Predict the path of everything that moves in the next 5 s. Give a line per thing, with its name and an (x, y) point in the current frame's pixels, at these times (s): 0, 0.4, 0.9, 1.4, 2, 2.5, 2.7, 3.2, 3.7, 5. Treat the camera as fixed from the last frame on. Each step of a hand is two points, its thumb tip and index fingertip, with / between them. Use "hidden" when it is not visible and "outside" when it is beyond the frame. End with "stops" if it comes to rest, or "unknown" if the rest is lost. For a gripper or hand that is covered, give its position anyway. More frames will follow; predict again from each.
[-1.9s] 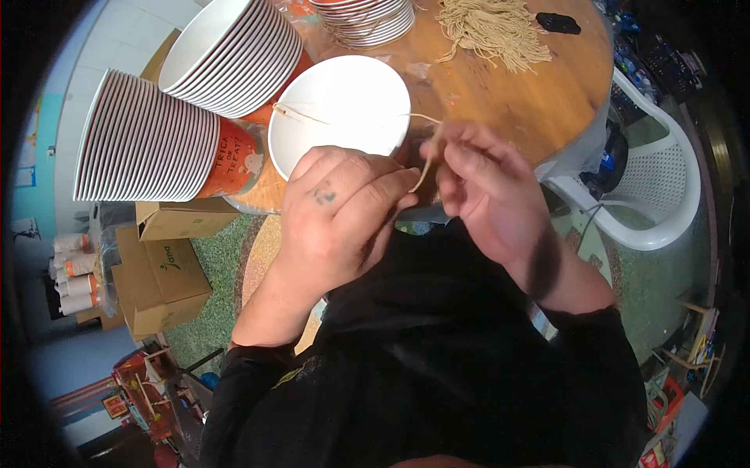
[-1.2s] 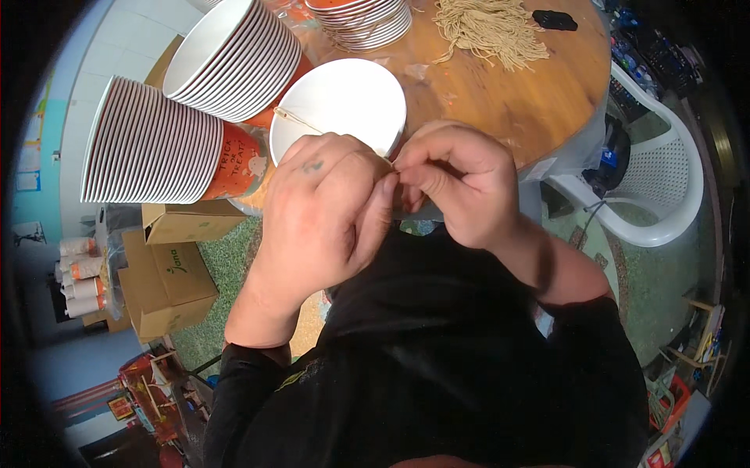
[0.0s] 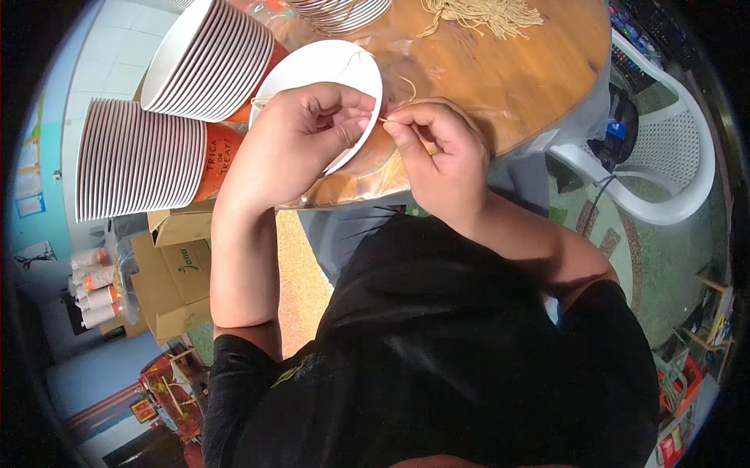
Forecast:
piece of tan twine: (388, 119) (377, 115) (362, 107) (361, 114) (366, 100) (379, 98) (378, 103) (378, 103) (381, 117) (368, 82)
left hand: (368, 118)/(374, 109) (368, 123)/(362, 124) (351, 100)/(343, 98) (355, 98)/(349, 102) (374, 117)/(367, 83) (372, 111)/(377, 96) (373, 110)/(369, 101) (372, 92)/(376, 97) (360, 92)/(359, 71) (368, 91)/(363, 54)
right hand: (389, 128)/(397, 120) (399, 105)/(407, 97) (389, 87)/(374, 94) (366, 109)/(379, 96) (376, 92)/(402, 77) (392, 103)/(410, 86) (390, 102)/(408, 89) (388, 116)/(397, 106) (404, 128)/(409, 124) (382, 88)/(374, 89)

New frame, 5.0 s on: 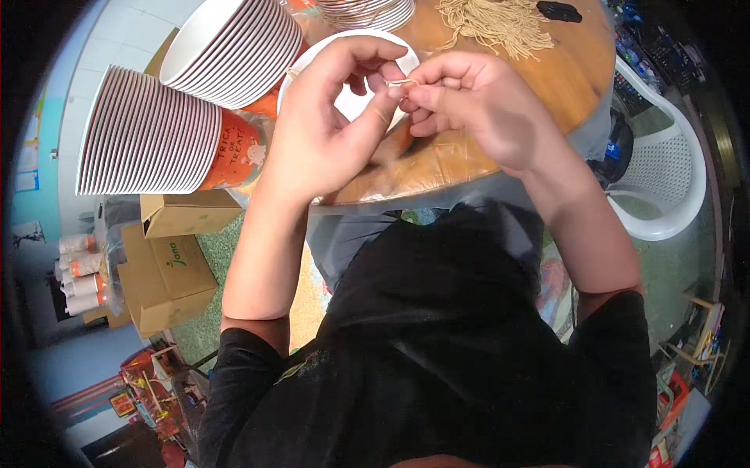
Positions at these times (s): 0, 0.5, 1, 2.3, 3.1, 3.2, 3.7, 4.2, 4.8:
orange paper bucket with white inside: (352, 96) (349, 99) (346, 97) (388, 76) outside outside outside outside outside
piece of tan twine: (401, 85) (417, 100) (415, 101) (407, 120) hidden hidden hidden hidden hidden
orange paper bucket with white inside: (207, 35) (207, 35) (207, 35) (207, 35) (207, 35) (207, 35) (207, 35) (198, 40) (191, 45)
left hand: (400, 94)/(401, 58) (404, 117)/(410, 77) (408, 108)/(417, 82) (403, 174)/(369, 137) (403, 112)/(388, 97) (402, 109)/(390, 99) (397, 104)/(390, 102) (348, 95)/(306, 72) (347, 97)/(280, 73)
right hand: (413, 92)/(402, 93) (425, 108)/(416, 105) (428, 109)/(425, 94) (451, 145)/(514, 47) unknown

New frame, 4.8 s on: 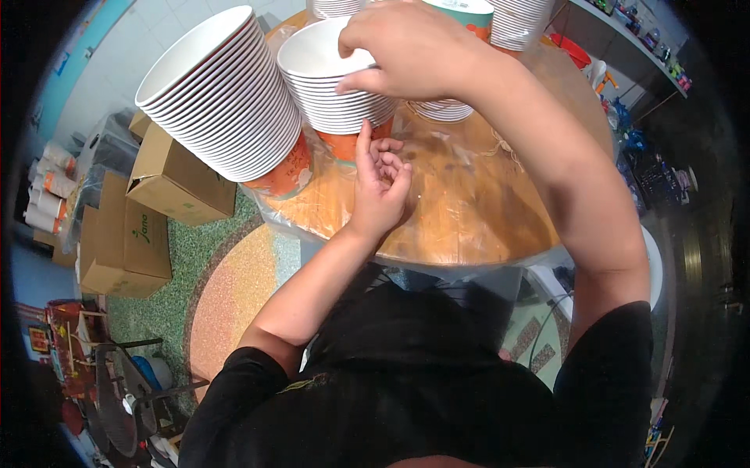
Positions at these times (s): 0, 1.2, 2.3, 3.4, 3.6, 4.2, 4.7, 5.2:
orange paper bucket with white inside: (328, 51) (527, 66) (444, 156) (444, 159) (444, 159) (444, 159) (434, 174) (421, 179)
piece of tan twine: hidden hidden hidden (469, 221) (456, 228) (474, 236) (472, 206) (453, 221)
left hand: (407, 165)/(364, 119) (412, 168)/(391, 139) (425, 205)/(435, 194) (453, 254)/(458, 241) (447, 249)/(444, 239) (482, 245)/(470, 220) (414, 223)/(426, 203) (445, 212)/(455, 194)
right hand: (362, 59)/(376, 57) (628, 98)/(623, 80) (519, 161)/(520, 160) (466, 234)/(471, 223) (457, 251)/(473, 230) (497, 225)/(494, 225) (483, 211)/(478, 209) (458, 224)/(453, 223)

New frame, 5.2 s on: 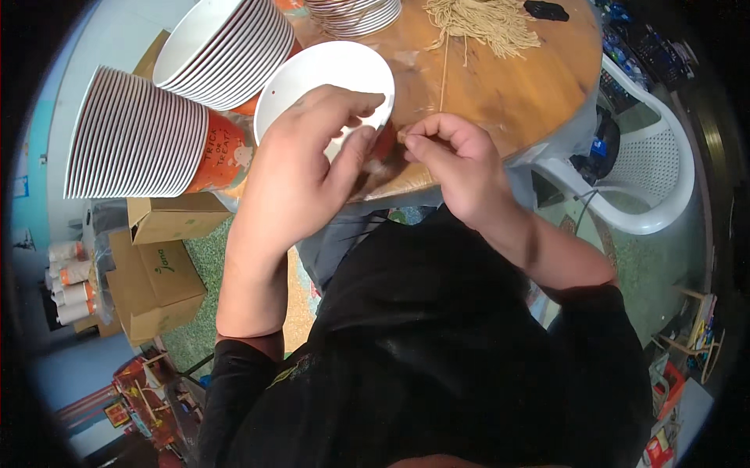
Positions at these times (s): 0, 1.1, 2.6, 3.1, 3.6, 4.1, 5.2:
piece of tan twine: (402, 138) (390, 132) (386, 131) (370, 128) (356, 140) (381, 137) (387, 132)
left hand: (368, 133)/(375, 106) (372, 114)/(374, 104) (370, 124)/(378, 111) (357, 115)/(353, 111) (331, 117)/(300, 102) (375, 138)/(366, 145) (366, 132)/(372, 117)
right hand: (408, 139)/(405, 141) (399, 132)/(395, 134) (389, 133)/(387, 134) (384, 138)/(386, 140) (383, 133)/(382, 135) (382, 137)/(381, 137) (408, 99)/(409, 90)

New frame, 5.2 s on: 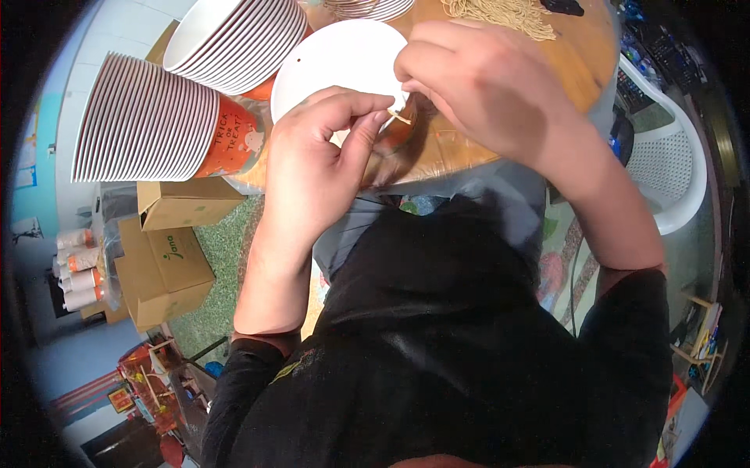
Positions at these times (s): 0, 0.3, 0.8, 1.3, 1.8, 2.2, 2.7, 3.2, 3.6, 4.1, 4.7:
piece of tan twine: (400, 115) (402, 108) (402, 104) (403, 97) (395, 87) (406, 97) (409, 94) (405, 95) (401, 110) (404, 91) (403, 106)
left hand: (378, 115)/(384, 100) (384, 106)/(385, 84) (395, 107)/(394, 110) (399, 96)/(395, 107) (392, 95)/(388, 97) (398, 117)/(389, 110) (400, 110)/(399, 99) (386, 118)/(386, 106) (384, 148)/(389, 130) (398, 91)/(396, 92) (401, 87)/(398, 93)
right hand: (422, 82)/(422, 73) (411, 89)/(408, 75) (407, 93)/(407, 78) (412, 117)/(421, 104) (404, 102)/(411, 97) (418, 98)/(408, 109) (418, 99)/(408, 98) (426, 81)/(420, 72) (423, 80)/(408, 73) (432, 90)/(425, 76) (408, 122)/(407, 120)

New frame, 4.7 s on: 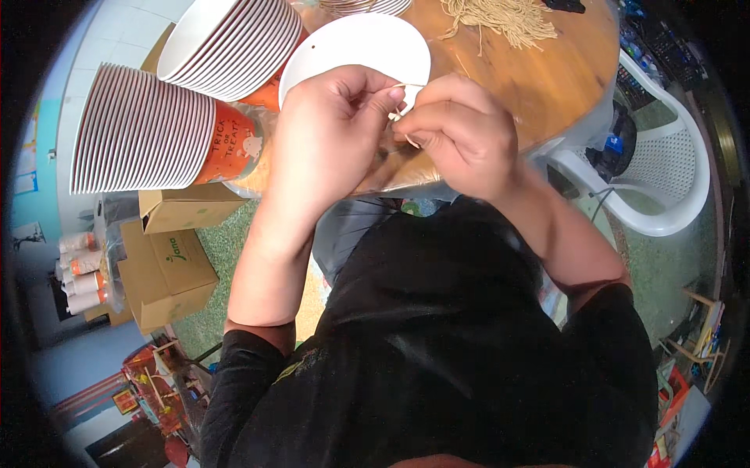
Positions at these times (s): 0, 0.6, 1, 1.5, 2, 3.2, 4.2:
orange paper bucket with white inside: (355, 77) (355, 77) (355, 77) (355, 77) (355, 77) (355, 77) (375, 62)
piece of tan twine: (401, 111) (399, 94) (395, 94) (401, 96) (390, 90) (405, 101) (415, 149)
left hand: (398, 91)/(396, 97) (387, 88)/(400, 78) (387, 92)/(387, 60) (389, 92)/(392, 93) (391, 83)/(389, 81) (394, 87)/(394, 99) (406, 120)/(402, 111)
right hand: (406, 127)/(404, 126) (404, 106)/(406, 105) (410, 99)/(412, 98) (416, 100)/(414, 83) (401, 94)/(391, 80) (419, 103)/(438, 108) (434, 174)/(465, 160)

